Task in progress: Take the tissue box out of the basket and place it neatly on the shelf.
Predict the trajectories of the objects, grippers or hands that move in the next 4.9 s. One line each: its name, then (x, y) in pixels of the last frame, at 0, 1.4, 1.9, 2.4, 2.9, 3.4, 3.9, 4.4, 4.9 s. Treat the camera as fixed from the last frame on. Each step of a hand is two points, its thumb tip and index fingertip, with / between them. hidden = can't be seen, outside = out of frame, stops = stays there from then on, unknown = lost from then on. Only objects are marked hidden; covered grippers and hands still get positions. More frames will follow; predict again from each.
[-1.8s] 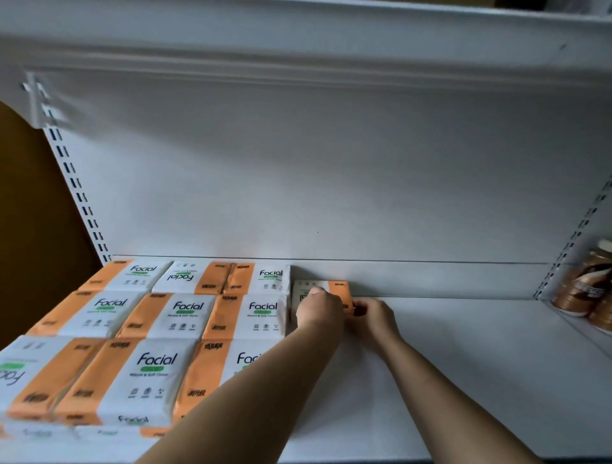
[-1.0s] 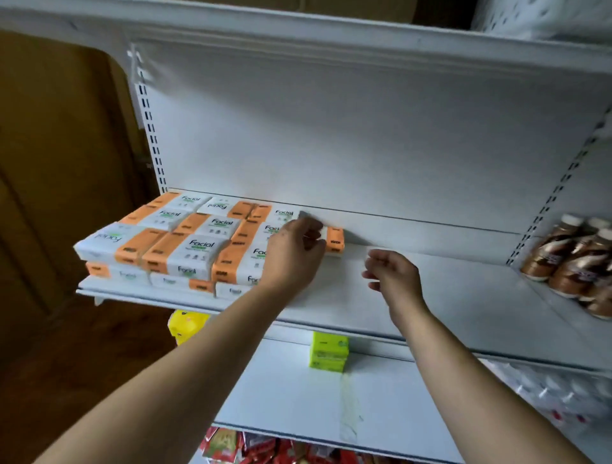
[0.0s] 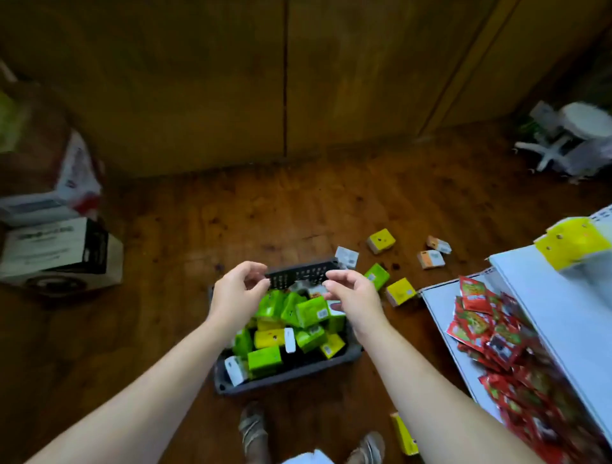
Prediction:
white and orange tissue pack: (290, 340) (290, 340) (292, 298) (377, 252) outside outside outside outside outside
left hand: (268, 279)/(270, 270) (282, 342)/(286, 340) (281, 301)/(278, 292) (363, 246)/(358, 242) outside outside outside outside outside
right hand: (327, 286)/(325, 278) (290, 345)/(291, 337) (304, 304)/(305, 298) (404, 271)/(400, 257) outside outside outside outside outside

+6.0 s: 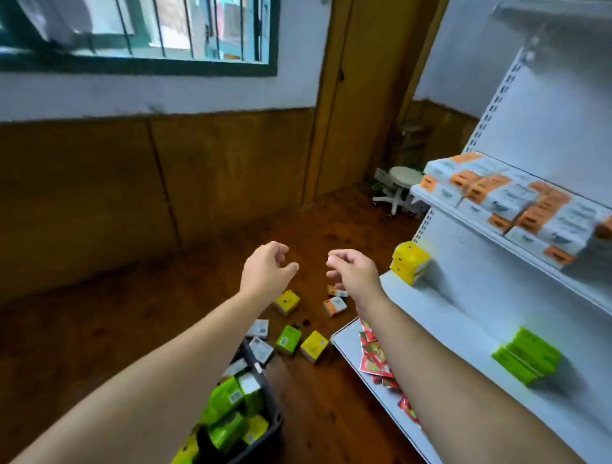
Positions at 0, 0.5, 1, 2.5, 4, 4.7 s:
white and orange tissue pack: outside outside outside (256, 328) outside outside
left hand: (297, 258)/(287, 244) (89, 399)/(86, 392) outside (241, 325)/(242, 324) outside outside
right hand: (332, 256)/(327, 254) (151, 379)/(150, 376) outside (278, 332)/(275, 325) outside outside

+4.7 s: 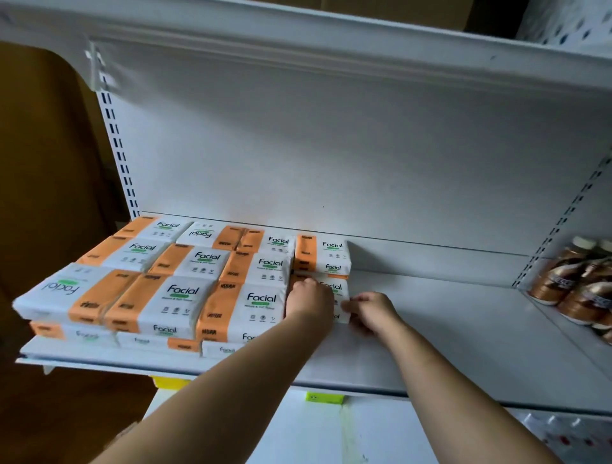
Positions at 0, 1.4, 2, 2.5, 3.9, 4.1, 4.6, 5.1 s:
white and orange tissue pack: (325, 297) hidden hidden hidden hidden (323, 310) stops
white and orange tissue pack: outside outside outside outside outside outside outside (433, 414)

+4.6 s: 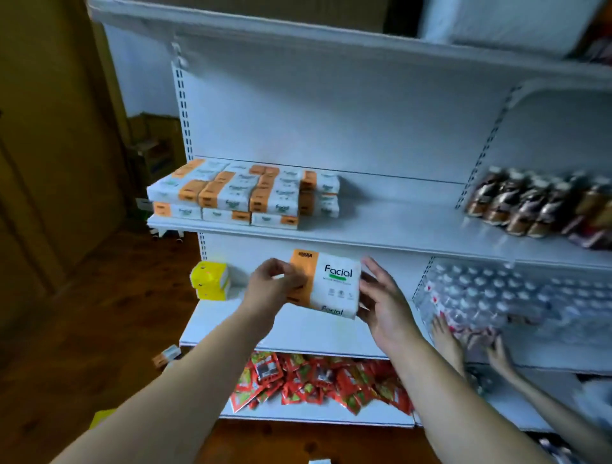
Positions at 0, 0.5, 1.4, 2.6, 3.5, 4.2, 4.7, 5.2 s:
white and orange tissue pack: (324, 283) (377, 224) (323, 193) hidden hidden hidden hidden hidden
left hand: (305, 283)/(289, 277) (364, 227)/(363, 221) (312, 194)/(313, 183) outside outside outside outside outside
right hand: (356, 282)/(359, 257) (393, 237)/(394, 223) (330, 204)/(333, 201) outside outside outside outside outside

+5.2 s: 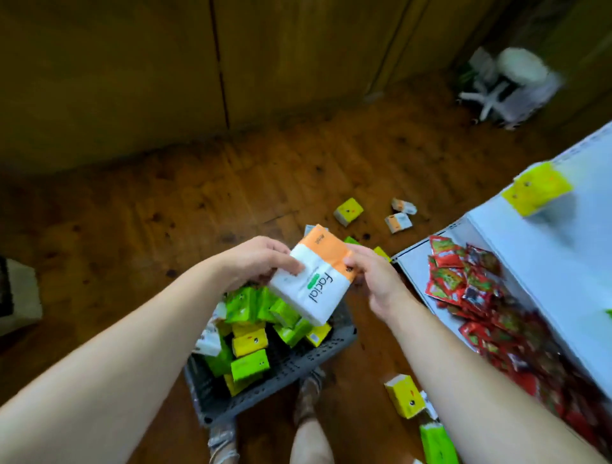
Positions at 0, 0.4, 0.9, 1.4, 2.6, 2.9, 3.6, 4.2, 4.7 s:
white and orange tissue pack: (317, 275) (573, 279) outside outside outside outside hidden hidden hidden
left hand: (305, 275)/(297, 272) (536, 295)/(523, 278) outside outside outside outside (288, 310)/(281, 298) (212, 340)/(202, 343) (211, 359)/(210, 342)
right hand: (342, 262)/(334, 249) (553, 322)/(555, 298) outside outside outside outside (344, 298)/(344, 300) (248, 331)/(245, 328) (209, 344)/(206, 332)

